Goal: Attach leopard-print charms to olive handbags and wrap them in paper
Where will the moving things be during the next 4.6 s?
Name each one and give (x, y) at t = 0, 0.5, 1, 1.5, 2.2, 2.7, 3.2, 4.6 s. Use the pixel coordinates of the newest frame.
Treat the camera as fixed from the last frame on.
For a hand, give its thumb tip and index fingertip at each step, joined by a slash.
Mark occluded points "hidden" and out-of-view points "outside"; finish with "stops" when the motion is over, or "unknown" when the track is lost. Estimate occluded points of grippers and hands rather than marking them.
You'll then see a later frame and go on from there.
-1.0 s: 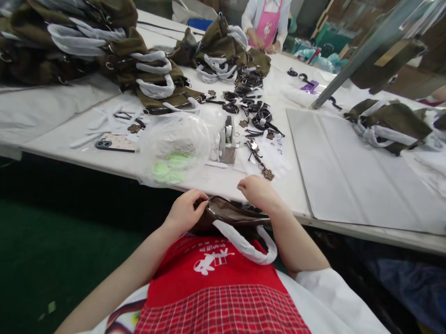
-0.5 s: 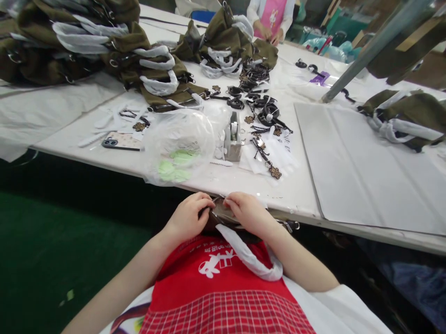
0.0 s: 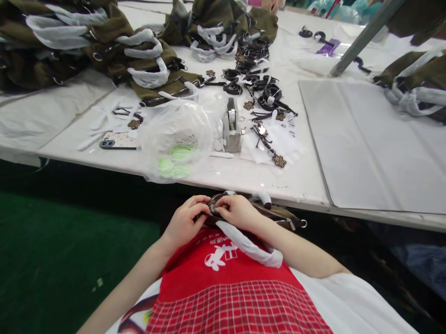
left hand: (206, 213)/(210, 215) (209, 213)/(215, 214) (217, 209)/(214, 213) (224, 199)/(227, 200) (220, 196)/(222, 199) (212, 202)/(218, 205) (212, 198)/(213, 202) (211, 195)/(210, 202)
right hand: (218, 208)/(217, 211) (216, 209)/(214, 210) (220, 204)/(220, 207) (228, 197)/(222, 197) (228, 201)/(228, 210) (222, 204)/(222, 210) (219, 202)/(221, 209) (216, 203)/(215, 202)

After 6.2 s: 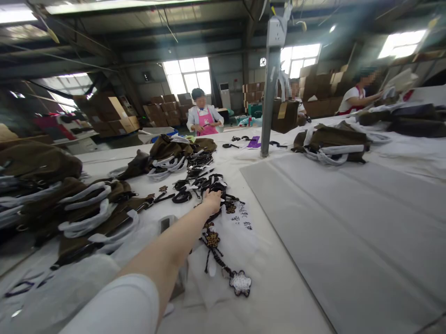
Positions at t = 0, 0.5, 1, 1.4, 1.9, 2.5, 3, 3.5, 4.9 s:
coiled black strap: (216, 190) (208, 209) (179, 211) outside outside outside outside outside outside
left hand: (222, 206)/(222, 199) (212, 216)/(208, 213) (182, 224)/(182, 217) outside outside outside outside outside outside

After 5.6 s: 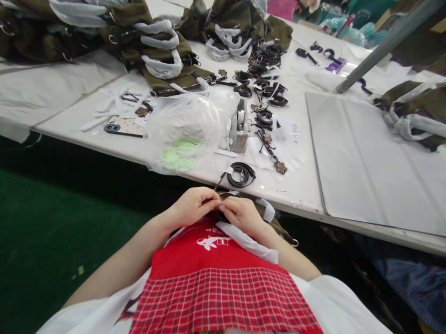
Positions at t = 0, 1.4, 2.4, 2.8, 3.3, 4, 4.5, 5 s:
olive handbag with white-wrapped handles: (247, 215) (251, 217) (250, 217) (250, 219) (237, 216) (238, 219) (243, 218) (237, 218)
coiled black strap: (240, 174) (241, 176) (241, 175) (241, 175) (240, 170) (240, 222) hidden hidden
left hand: (220, 202)/(219, 208) (220, 206)/(217, 213) (220, 204)/(218, 210) (219, 197)/(220, 200) (212, 191)/(214, 193) (222, 202)/(225, 203) (223, 205)/(231, 205) (222, 203)/(221, 201)
right hand: (220, 208)/(219, 212) (217, 214)/(221, 219) (220, 209)/(219, 212) (226, 203)/(222, 199) (244, 181)/(239, 177) (247, 230)/(246, 232) (238, 217)/(233, 218) (225, 203)/(224, 204)

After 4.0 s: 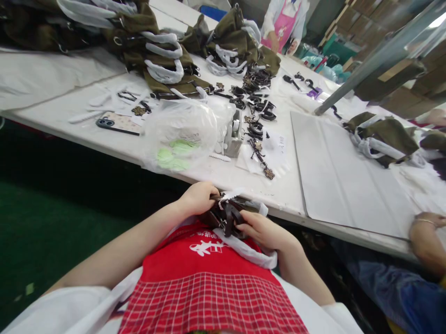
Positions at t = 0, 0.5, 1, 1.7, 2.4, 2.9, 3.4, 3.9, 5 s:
olive handbag with white-wrapped handles: (230, 218) (234, 217) (229, 218) (221, 219) (222, 218) (224, 217) (227, 220) (227, 219) (220, 217)
left hand: (215, 201)/(218, 203) (217, 204)/(224, 204) (216, 202)/(214, 201) (207, 214)/(202, 218) (215, 190)/(215, 199) (226, 189)/(223, 197) (223, 191)/(231, 194) (226, 188)/(220, 196) (192, 201)/(192, 222)
right hand: (239, 226)/(237, 229) (229, 217)/(224, 218) (217, 204)/(216, 205) (227, 185)/(220, 183) (232, 181)/(229, 181) (251, 174)/(247, 175) (246, 191)/(244, 178) (247, 176)/(246, 166) (253, 182)/(245, 182)

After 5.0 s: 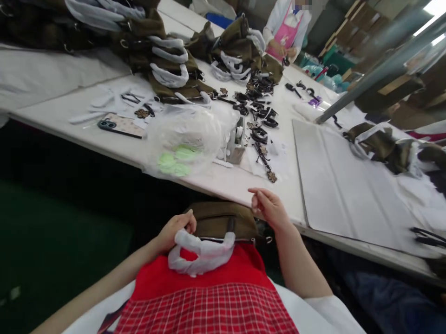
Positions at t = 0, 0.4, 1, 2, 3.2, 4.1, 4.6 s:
olive handbag with white-wrapped handles: (222, 225) (213, 223) (223, 211) (224, 211) (233, 208) stops
leopard-print flower charm: (266, 167) (266, 167) (266, 167) (268, 165) (226, 222) (223, 221) (234, 214)
left hand: (194, 208)/(193, 230) (188, 186)/(189, 206) (207, 178)/(209, 183) (197, 185)/(188, 177) (233, 212)/(231, 216) (230, 209)/(227, 219) (230, 220)/(234, 215)
right hand: (257, 191)/(248, 190) (248, 247)/(238, 239) (266, 199)/(259, 206) (269, 167)/(270, 168) (239, 206)/(232, 211) (229, 213)/(229, 213) (234, 212)/(233, 217)

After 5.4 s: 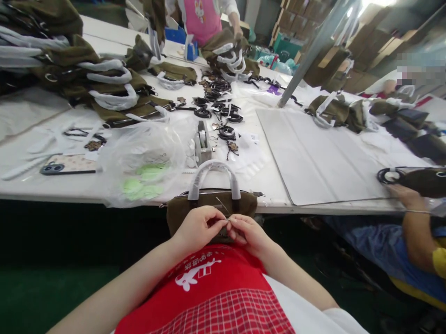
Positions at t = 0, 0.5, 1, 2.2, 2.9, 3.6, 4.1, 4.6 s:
leopard-print flower charm: (226, 228) (233, 209) (237, 204) (227, 207) (228, 210) (231, 212) stops
left hand: (225, 221)/(227, 225) (237, 194)/(234, 191) (242, 192)/(237, 195) (227, 189)/(223, 191) (223, 218)/(221, 225) (231, 206)/(229, 205) stops
right hand: (230, 218)/(228, 230) (244, 208)/(242, 214) (239, 203)/(236, 206) (243, 198)/(238, 201) (231, 228)/(230, 236) (237, 205)/(233, 208) (241, 207)/(237, 210) (239, 208)/(236, 212)

